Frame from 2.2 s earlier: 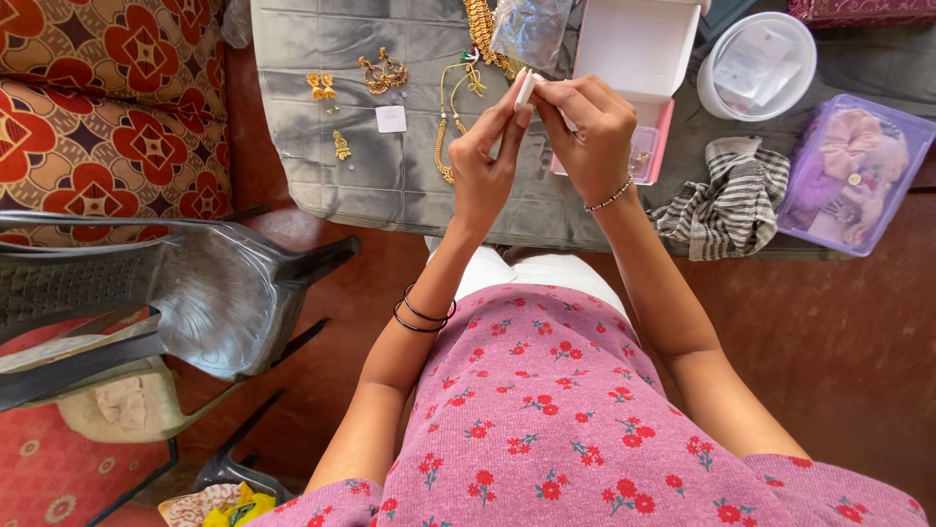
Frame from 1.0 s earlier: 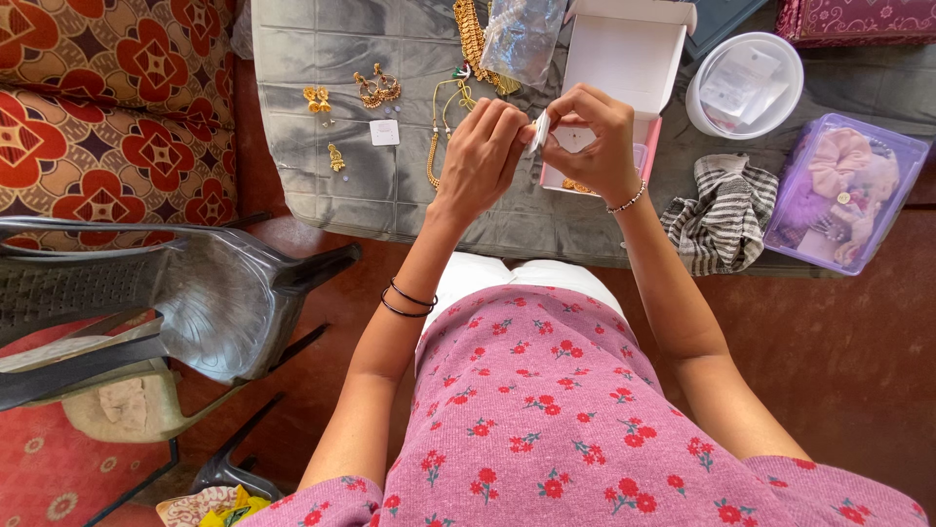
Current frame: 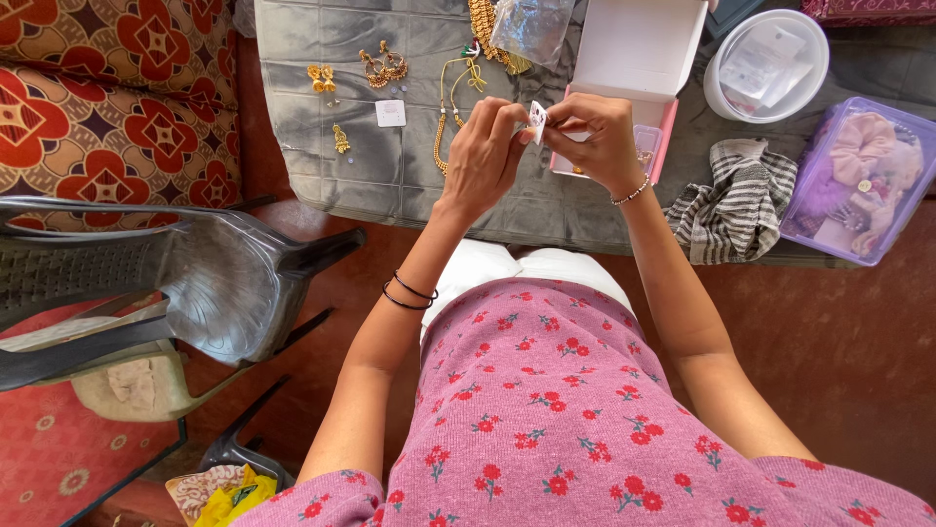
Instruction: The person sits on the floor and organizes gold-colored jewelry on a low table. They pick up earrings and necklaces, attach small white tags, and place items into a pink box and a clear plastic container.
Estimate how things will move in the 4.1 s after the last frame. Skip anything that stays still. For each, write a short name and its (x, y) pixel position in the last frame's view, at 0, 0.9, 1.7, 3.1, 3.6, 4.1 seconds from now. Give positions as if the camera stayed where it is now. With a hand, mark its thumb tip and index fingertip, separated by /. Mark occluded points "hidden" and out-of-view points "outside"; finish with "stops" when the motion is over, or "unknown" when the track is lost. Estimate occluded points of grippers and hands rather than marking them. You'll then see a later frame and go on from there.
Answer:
small white card with gold earring: (537, 122) (533, 129) (532, 138) (526, 144) (527, 140) (522, 135)
left hand: (530, 127)/(520, 119) (531, 140)/(519, 137) (529, 144)/(518, 143) (527, 150)/(524, 147) (527, 148)/(525, 143) (521, 140)/(522, 141)
right hand: (542, 128)/(543, 121) (539, 144)/(539, 133) (535, 150)/(538, 140) (532, 151)/(540, 145) (538, 150)/(543, 141) (530, 145)/(531, 132)

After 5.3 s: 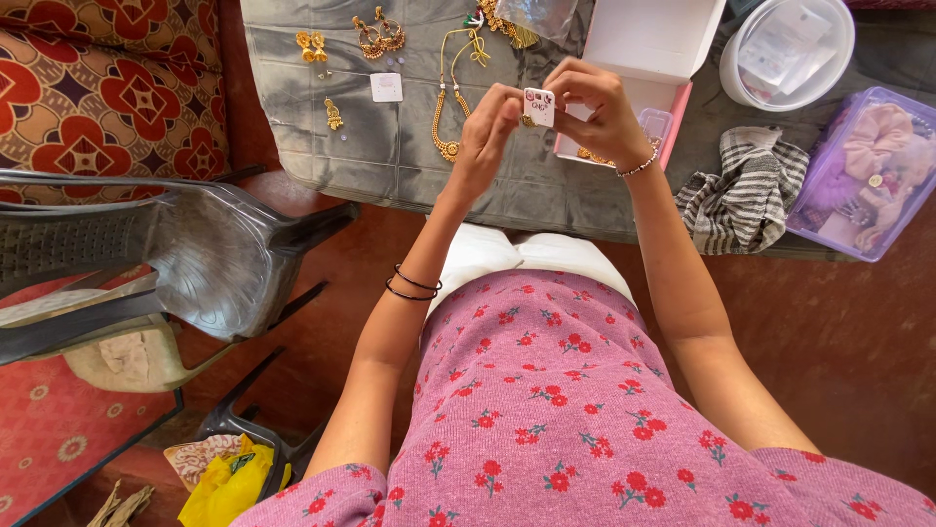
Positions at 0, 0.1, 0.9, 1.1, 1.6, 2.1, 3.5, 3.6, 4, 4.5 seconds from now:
small white card with gold earring: (538, 107) (534, 99) (527, 68) (529, 81) (518, 97) (516, 84) (513, 99) (517, 98) (523, 80) (517, 67)
left hand: (514, 104)/(524, 106) (524, 103)/(521, 102) (517, 93)/(521, 77) (516, 86)/(514, 83) (520, 105)/(514, 113) (513, 100)/(508, 106) (515, 112)/(515, 113) (520, 106)/(515, 113) (535, 97)/(518, 94) (524, 85)/(515, 86)
right hand: (541, 114)/(542, 104) (544, 100)/(542, 88) (537, 95)/(541, 74) (539, 105)/(539, 88) (540, 112)/(534, 98) (531, 109)/(527, 90) (540, 108)/(533, 93) (541, 113)/(534, 100) (537, 98)/(536, 82) (532, 97)/(532, 80)

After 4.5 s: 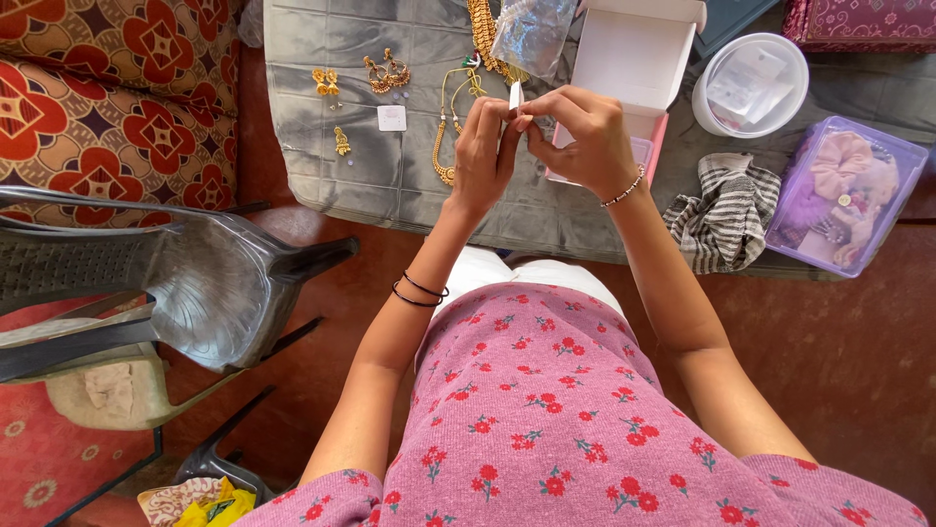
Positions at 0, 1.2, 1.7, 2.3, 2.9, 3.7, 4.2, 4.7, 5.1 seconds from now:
small white card with gold earring: (515, 100) (508, 114) (512, 122) (488, 131) (431, 134) (417, 115) (394, 87) (367, 54) (323, 64)
left hand: (521, 115)/(513, 116) (507, 126)/(506, 128) (512, 136)/(510, 138) (493, 144)/(487, 149) (438, 147)/(434, 147) (408, 128)/(413, 127) (394, 98)/(399, 107) (351, 55)/(362, 67) (308, 63)/(320, 73)
right hand: (528, 126)/(528, 110) (522, 135)/(521, 120) (526, 142)/(529, 132) (503, 146)/(500, 137) (442, 149)/(444, 140) (428, 134)/(432, 129) (413, 98)/(409, 98) outside outside

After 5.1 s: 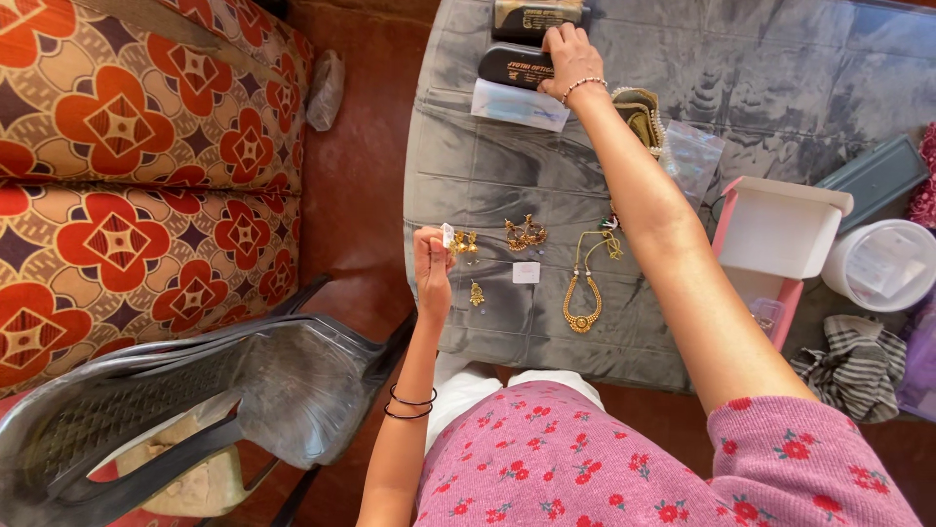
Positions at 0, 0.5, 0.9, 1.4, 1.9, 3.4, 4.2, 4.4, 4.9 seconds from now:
small white card with gold earring: (448, 237) (442, 243) (529, 296) (642, 406) (739, 501) outside outside outside outside
black spectacle case with gold lettering: (526, 67) (544, 67) (647, 244) (856, 416) outside outside outside outside hidden
left hand: (434, 238)/(443, 244) (426, 244)/(434, 248) (509, 295)/(514, 297) (628, 406)/(629, 400) (727, 499)/(726, 495) outside outside outside outside
right hand: (542, 88)/(549, 50) (542, 93)/(567, 52) (624, 242)/(645, 207) (803, 378)/(816, 344) (927, 475)/(914, 454) outside outside outside outside

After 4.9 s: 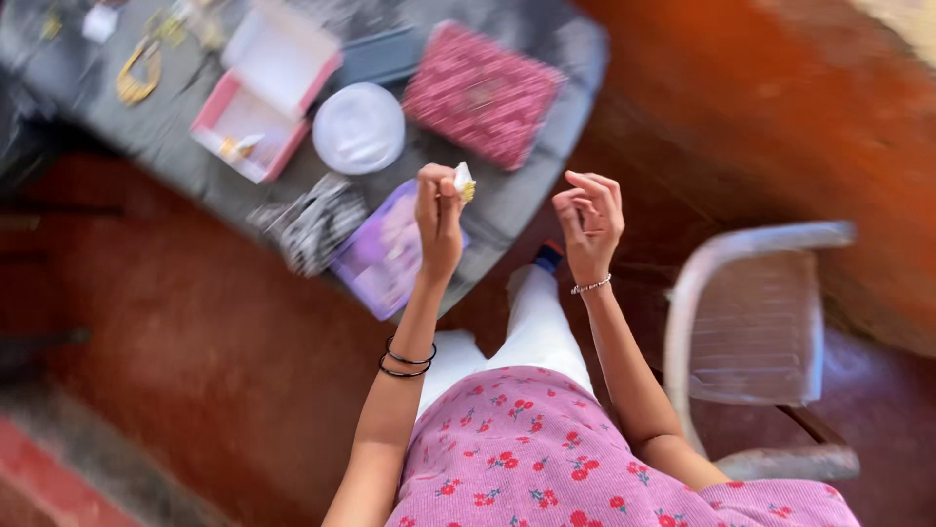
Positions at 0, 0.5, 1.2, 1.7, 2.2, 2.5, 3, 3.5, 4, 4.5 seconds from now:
small white card with gold earring: (464, 181) (205, 183) (132, 168) (104, 98) (113, 80) (121, 91) (122, 101) (109, 95) (113, 83) (128, 99)
left hand: (448, 182)/(455, 186) (195, 184)/(214, 191) (131, 172)/(143, 178) (99, 98)/(109, 103) (110, 76)/(125, 85) (117, 86)/(134, 95) (119, 95)/(131, 104) (100, 82)/(119, 93) (99, 78)/(112, 83) (116, 87)/(135, 100)
right hand: (563, 194)/(573, 174) (207, 194)/(198, 175) (147, 169)/(129, 159) (105, 96)/(98, 87) (111, 79)/(113, 72) (119, 88)/(121, 81) (120, 97)/(119, 90) (108, 88)/(110, 80) (121, 87)/(122, 82) (127, 92)/(133, 90)

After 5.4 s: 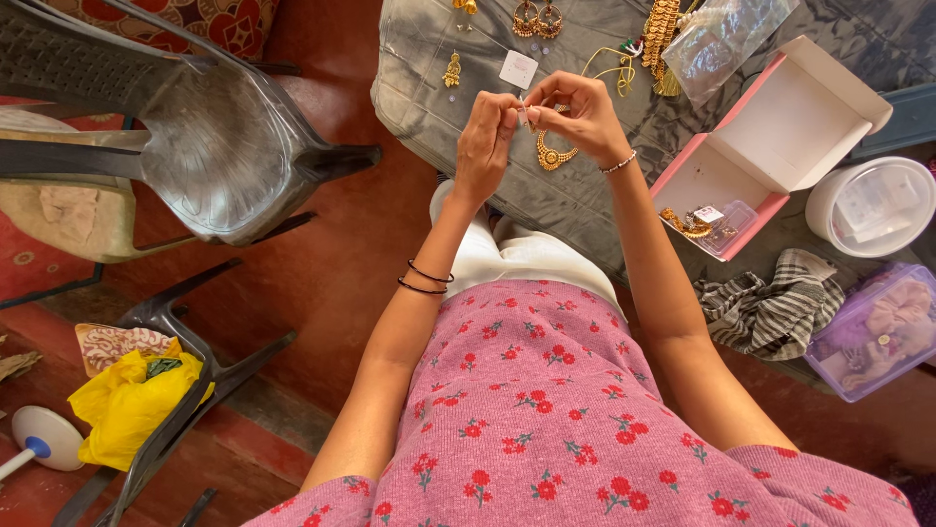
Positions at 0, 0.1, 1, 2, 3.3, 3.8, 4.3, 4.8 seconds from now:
small white card with gold earring: (522, 116) (524, 116) (523, 101) (542, 108) (536, 126) (525, 114) (534, 114) (526, 126)
left hand: (514, 111)/(516, 106) (517, 116)/(515, 104) (505, 90)/(527, 73) (531, 102)/(535, 90) (526, 121)/(526, 127) (517, 106)/(525, 117) (524, 113)/(524, 118) (526, 126)/(521, 130)
right hand: (528, 112)/(529, 103) (531, 110)/(530, 103) (539, 93)/(535, 81) (548, 103)/(551, 93) (542, 125)/(545, 119) (533, 122)/(532, 108) (533, 118)/(538, 117) (539, 135)/(543, 128)

